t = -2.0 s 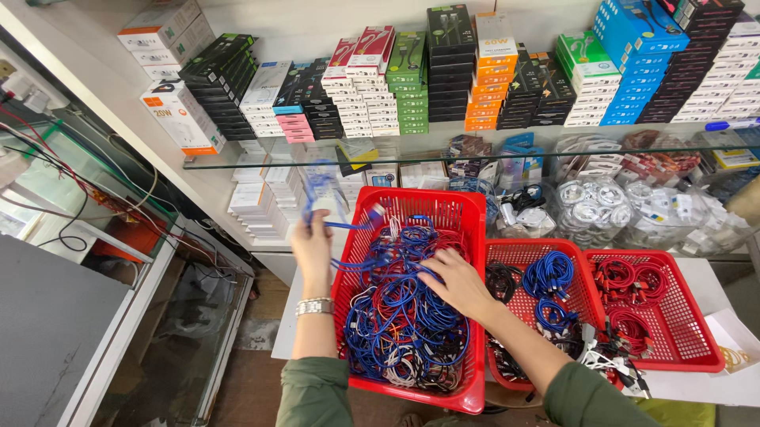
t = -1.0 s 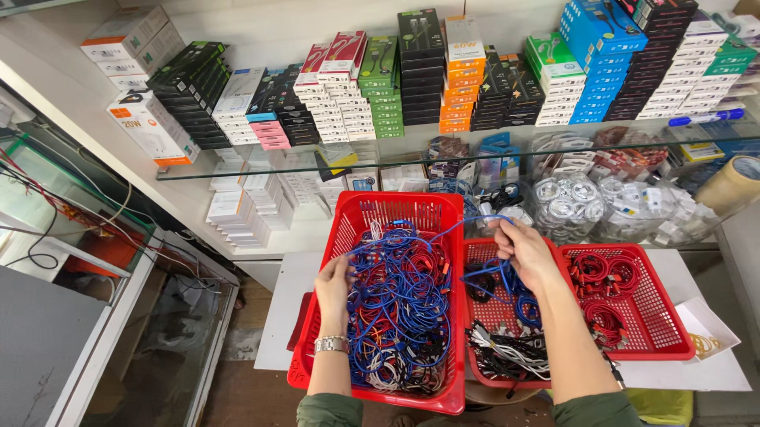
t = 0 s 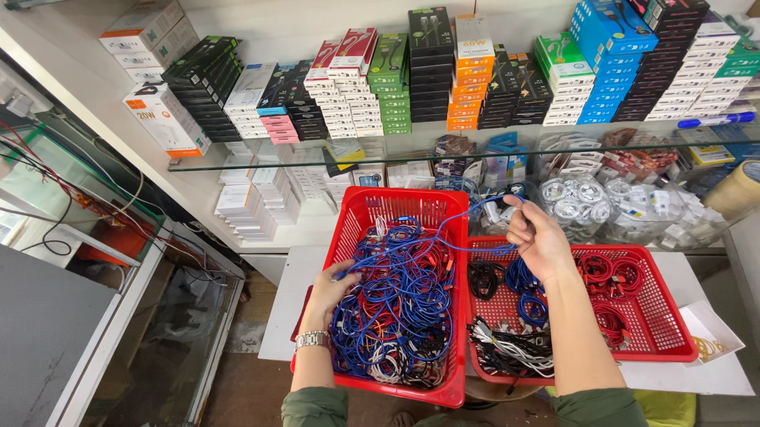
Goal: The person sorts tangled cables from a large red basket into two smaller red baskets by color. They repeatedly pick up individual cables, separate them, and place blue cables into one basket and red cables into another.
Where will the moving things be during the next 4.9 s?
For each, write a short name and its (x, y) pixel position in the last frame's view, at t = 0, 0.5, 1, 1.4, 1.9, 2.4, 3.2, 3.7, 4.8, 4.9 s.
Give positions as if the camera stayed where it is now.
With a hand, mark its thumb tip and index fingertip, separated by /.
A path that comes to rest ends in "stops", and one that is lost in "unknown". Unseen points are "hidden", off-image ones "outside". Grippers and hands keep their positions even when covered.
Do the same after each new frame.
blue braided cable: (435, 237) (405, 241) (406, 249) (402, 244) (444, 210) (413, 243) (409, 237) (391, 231) (405, 264) (408, 247)
left hand: (360, 278)/(355, 264) (402, 232)/(407, 252) (398, 242)/(403, 249) (407, 259)/(406, 235) (326, 259)/(319, 250) (399, 250)/(400, 235) (405, 244)/(397, 248) (386, 219)/(397, 218) (400, 259)/(402, 280) (396, 244)/(401, 258)
right hand: (524, 204)/(506, 201) (417, 253)/(415, 243) (419, 259)/(422, 247) (420, 245)/(419, 250) (534, 188)/(526, 202) (421, 250)/(420, 247) (438, 233)/(435, 237) (392, 272)/(386, 275) (433, 238)/(433, 238) (426, 250)/(422, 253)

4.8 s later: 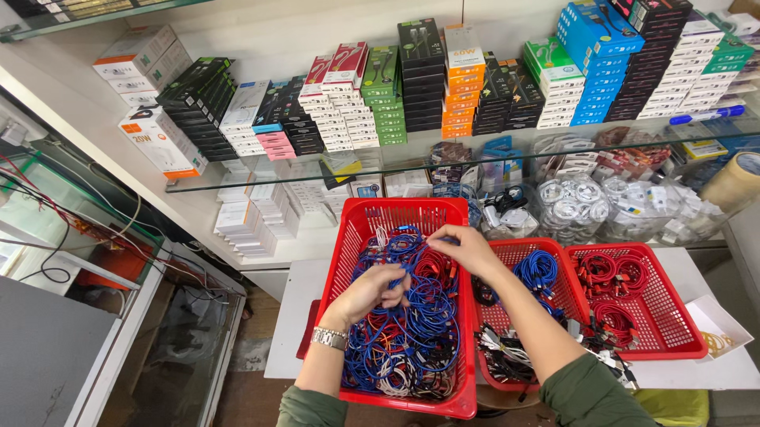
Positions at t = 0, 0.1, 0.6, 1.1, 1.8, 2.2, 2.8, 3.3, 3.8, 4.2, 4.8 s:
blue braided cable: (406, 273) (408, 255) (374, 231) (394, 246) (341, 237) (346, 224) (393, 265) (380, 232) (420, 248) (416, 246) (452, 255)
left hand: (401, 268)/(404, 289) (396, 253)/(402, 267) (394, 241)/(385, 238) (380, 236)/(382, 258) (318, 218)/(320, 228) (339, 205)/(346, 204) (392, 266)/(385, 288) (394, 238)/(392, 249) (412, 238)/(419, 251) (414, 250)/(417, 253) (446, 255)/(452, 256)
right hand: (433, 245)/(433, 245) (427, 257)/(422, 261) (434, 267)/(432, 273) (458, 261)/(451, 266) (442, 244)/(438, 256) (404, 296)/(398, 302) (486, 228)/(483, 221) (426, 277)/(420, 285) (432, 262)/(424, 267) (446, 253)/(441, 247) (481, 259)/(474, 255)

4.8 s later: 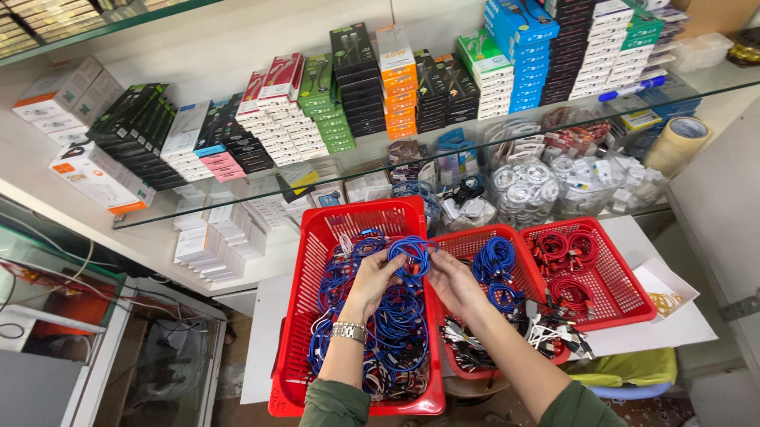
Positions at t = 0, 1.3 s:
blue braided cable: (408, 256) (504, 260)
left hand: (402, 257)/(408, 257) (506, 265)/(497, 258)
right hand: (436, 256)/(429, 253) (511, 273)/(512, 268)

